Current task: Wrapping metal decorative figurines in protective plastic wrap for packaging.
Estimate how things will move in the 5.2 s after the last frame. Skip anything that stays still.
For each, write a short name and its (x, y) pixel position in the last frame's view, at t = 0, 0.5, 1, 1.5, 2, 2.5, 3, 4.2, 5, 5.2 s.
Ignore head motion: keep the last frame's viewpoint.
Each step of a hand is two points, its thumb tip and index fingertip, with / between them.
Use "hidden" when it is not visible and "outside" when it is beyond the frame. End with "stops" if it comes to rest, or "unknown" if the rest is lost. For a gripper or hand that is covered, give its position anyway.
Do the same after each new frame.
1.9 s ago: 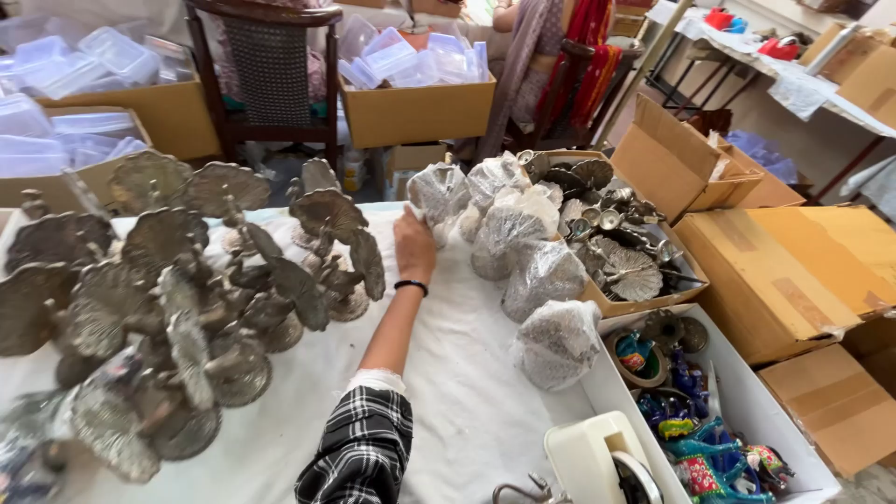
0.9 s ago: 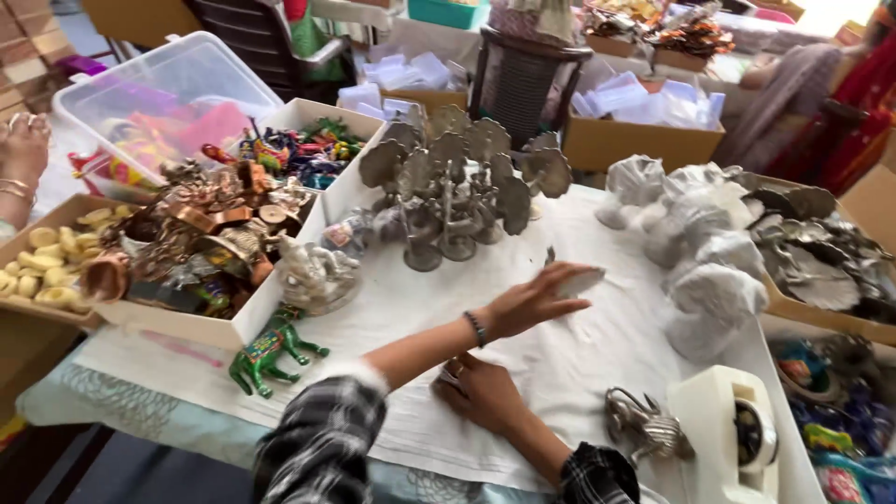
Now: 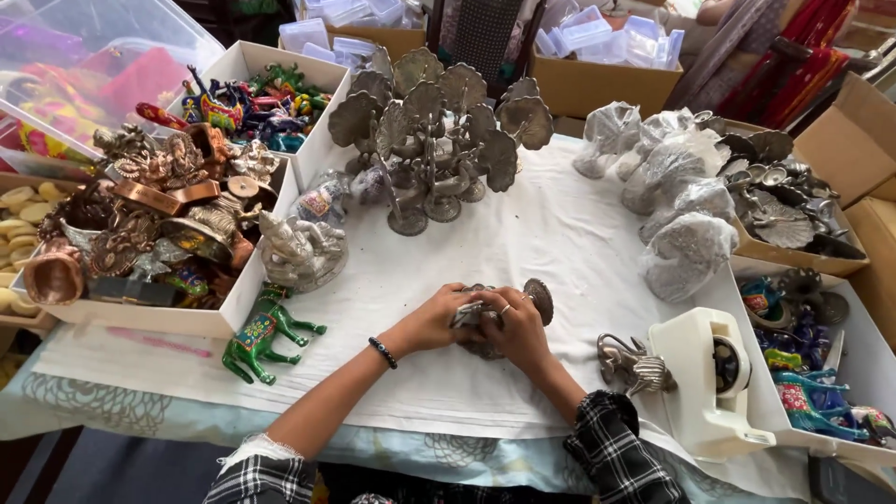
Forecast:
silver metal peacock figurine: (497, 314) (499, 316) (505, 315) (501, 295) (509, 295) (507, 298) (507, 295) (475, 294) (476, 289) (476, 284)
small white wiping cloth: (486, 316) (481, 334) (486, 335) (471, 312) (475, 322) (463, 307) (476, 320) (451, 302) (478, 320) (473, 315)
left hand: (469, 325)/(485, 294) (483, 346)/(497, 324) (496, 361)/(498, 312) (470, 318)/(485, 305) (490, 344)/(491, 301) (481, 315)/(475, 283) (486, 340)/(491, 301) (458, 309)/(454, 276) (478, 323)/(483, 324) (466, 308)/(474, 309)
right hand: (485, 315)/(480, 295) (528, 292)/(532, 257) (509, 298)/(509, 270) (506, 299)/(522, 271) (538, 280)/(554, 255) (536, 281)/(542, 262) (535, 281)/(542, 262) (489, 325)/(483, 308) (489, 337)/(493, 315) (515, 317)/(503, 306)

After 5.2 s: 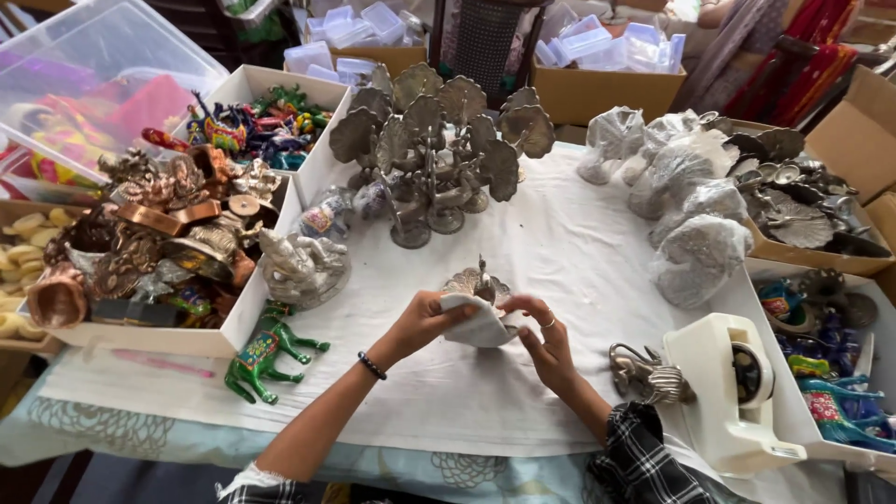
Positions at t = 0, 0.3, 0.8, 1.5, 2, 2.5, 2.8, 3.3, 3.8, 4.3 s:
silver metal peacock figurine: (477, 288) (477, 294) (472, 290) (484, 292) (491, 292) (489, 293) (495, 292) (486, 300) (487, 300) (494, 304)
small white wiping cloth: (476, 321) (472, 336) (488, 343) (483, 339) (490, 332) (486, 343) (486, 336) (496, 341) (496, 344) (484, 336)
left hand: (469, 313)/(478, 315) (482, 357)/(488, 344) (471, 349)/(485, 304) (466, 321)/(499, 305) (445, 287)/(502, 309) (464, 306)/(498, 308) (473, 317)/(503, 320) (454, 301)/(505, 316) (453, 296)/(502, 321) (453, 298)/(498, 322)
right hand: (518, 323)/(506, 311) (490, 348)/(487, 323) (508, 343)/(510, 332) (512, 331)/(495, 317) (514, 323)/(505, 306) (500, 339)/(506, 295) (504, 331)/(511, 312) (520, 333)/(505, 310) (512, 354)/(501, 319) (505, 336)/(498, 322)

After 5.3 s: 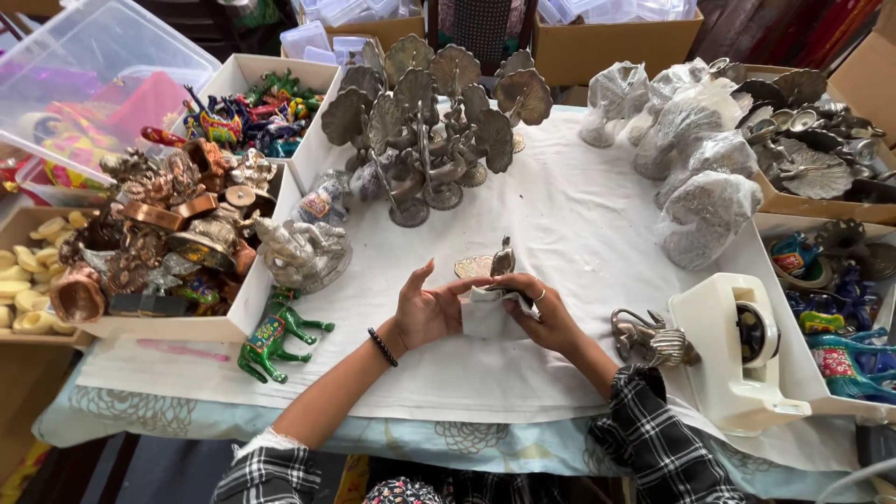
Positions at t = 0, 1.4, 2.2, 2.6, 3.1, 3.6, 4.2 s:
silver metal peacock figurine: (490, 266) (498, 271) (504, 268) (501, 266) (498, 265) (480, 276) (501, 291)
small white wiping cloth: (487, 305) (479, 315) (489, 314) (495, 308) (517, 304) (484, 275) (549, 287)
left hand: (429, 262)/(488, 281) (446, 265)/(503, 283) (452, 270)/(504, 282) (434, 261)/(494, 269) (460, 270)/(497, 285) (484, 305)/(488, 290) (493, 330)/(487, 322)
right hand: (508, 301)/(499, 277) (494, 323)/(496, 290) (500, 315)/(505, 288) (512, 304)/(508, 275) (542, 286)/(540, 286) (515, 317)/(503, 288) (497, 318)/(505, 295)

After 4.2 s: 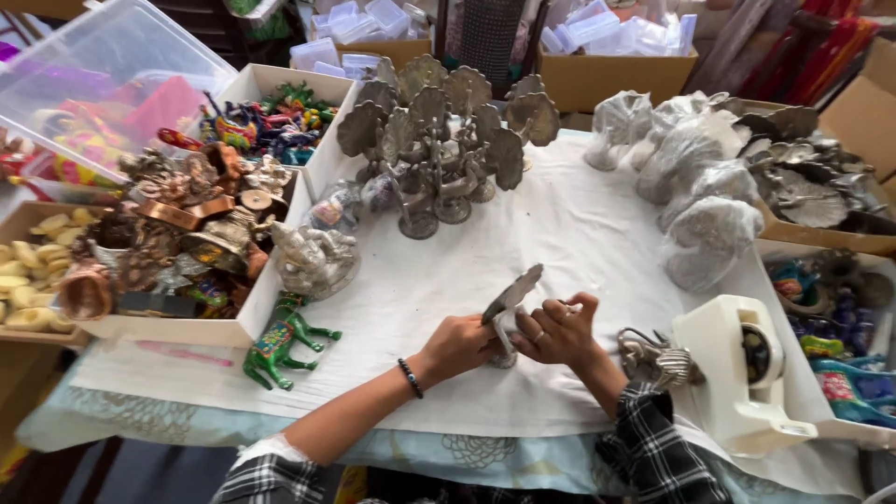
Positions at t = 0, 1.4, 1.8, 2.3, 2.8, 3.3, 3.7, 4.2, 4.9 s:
small white wiping cloth: (560, 308) (550, 307) (554, 300) (544, 298) (540, 292) (542, 288) (543, 289) (539, 305) (532, 330)
left hand: (499, 347)/(494, 338) (500, 342)/(489, 327) (489, 332)/(497, 296) (487, 326)/(492, 286) (493, 325)/(494, 287) (491, 325)/(495, 285) (491, 327)/(496, 287) (487, 329)/(492, 287) (493, 327)/(493, 294)
right hand: (506, 335)/(515, 313) (535, 306)/(537, 305) (558, 306)/(539, 313) (539, 315)/(523, 301) (524, 306)/(515, 315) (523, 305)/(514, 312) (525, 307)/(511, 309) (523, 309)/(507, 315) (513, 334)/(534, 298)

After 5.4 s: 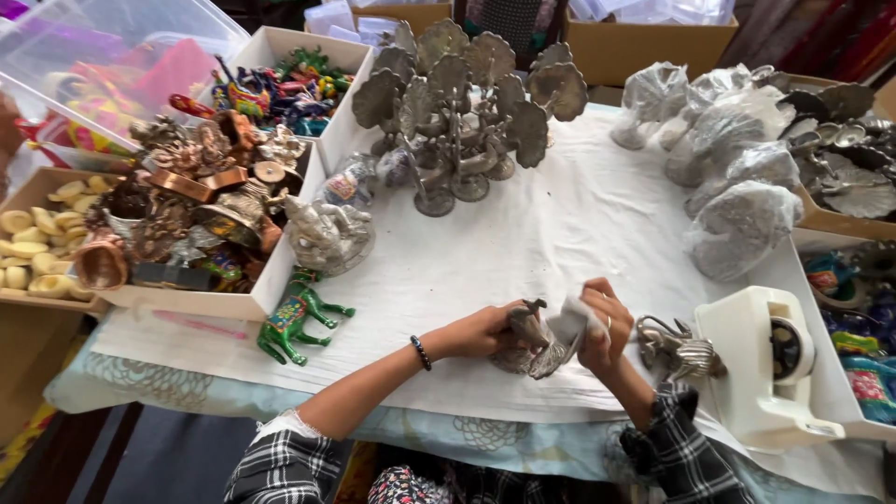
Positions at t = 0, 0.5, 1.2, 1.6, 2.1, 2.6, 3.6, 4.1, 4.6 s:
silver metal peacock figurine: (536, 342) (536, 332) (526, 319) (526, 323) (519, 329) (523, 333) (522, 331) (539, 333) (533, 307)
small white wiping cloth: (574, 318) (560, 304) (521, 354) (538, 349) (549, 332) (555, 331) (537, 350) (571, 335) (573, 308)
left hand: (517, 339)/(541, 321) (518, 339)/(540, 319) (521, 336)/(540, 318) (521, 333)/(536, 316) (511, 336)/(532, 321) (514, 336)/(536, 315) (522, 336)/(541, 319) (520, 337)/(535, 325) (512, 296)/(515, 288)
right hand: (593, 326)/(571, 320) (588, 277)/(554, 288) (543, 398)/(513, 348) (550, 362)/(534, 323) (552, 322)/(562, 304) (594, 317)/(577, 320) (534, 343)/(546, 340) (597, 303)/(584, 329) (602, 282)/(568, 303)

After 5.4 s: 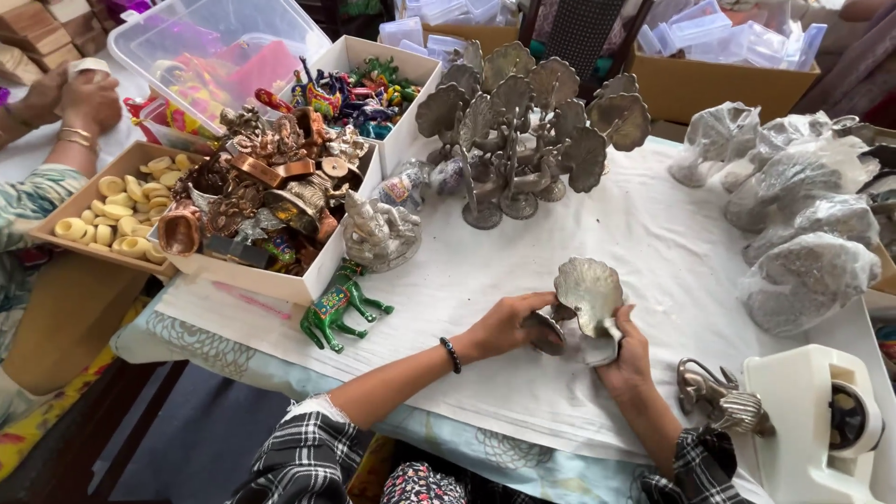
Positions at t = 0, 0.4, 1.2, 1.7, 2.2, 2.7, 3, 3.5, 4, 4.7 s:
silver metal peacock figurine: (578, 304) (582, 305) (600, 331) (614, 332) (609, 327) (601, 317) (596, 317) (593, 310) (590, 297) (562, 322)
small white wiping cloth: (603, 344) (609, 340) (623, 329) (654, 318) (646, 325) (636, 325) (633, 320) (632, 318) (623, 305) (596, 285)
left hand: (551, 339)/(569, 299) (548, 332)/(567, 318) (571, 352)/(570, 360) (563, 350)/(560, 359) (562, 355)/(565, 360) (554, 335)/(565, 320) (552, 332)/(556, 319) (544, 313)/(544, 298) (564, 354)/(558, 266) (558, 352)/(566, 289)
right hand: (633, 302)/(602, 294) (637, 334)/(628, 285) (636, 303)/(636, 328) (676, 292)/(652, 313) (662, 302)/(639, 303) (655, 293)/(629, 287) (644, 293)/(621, 290) (652, 295)/(624, 285) (649, 286)/(619, 288) (575, 316)/(573, 275)

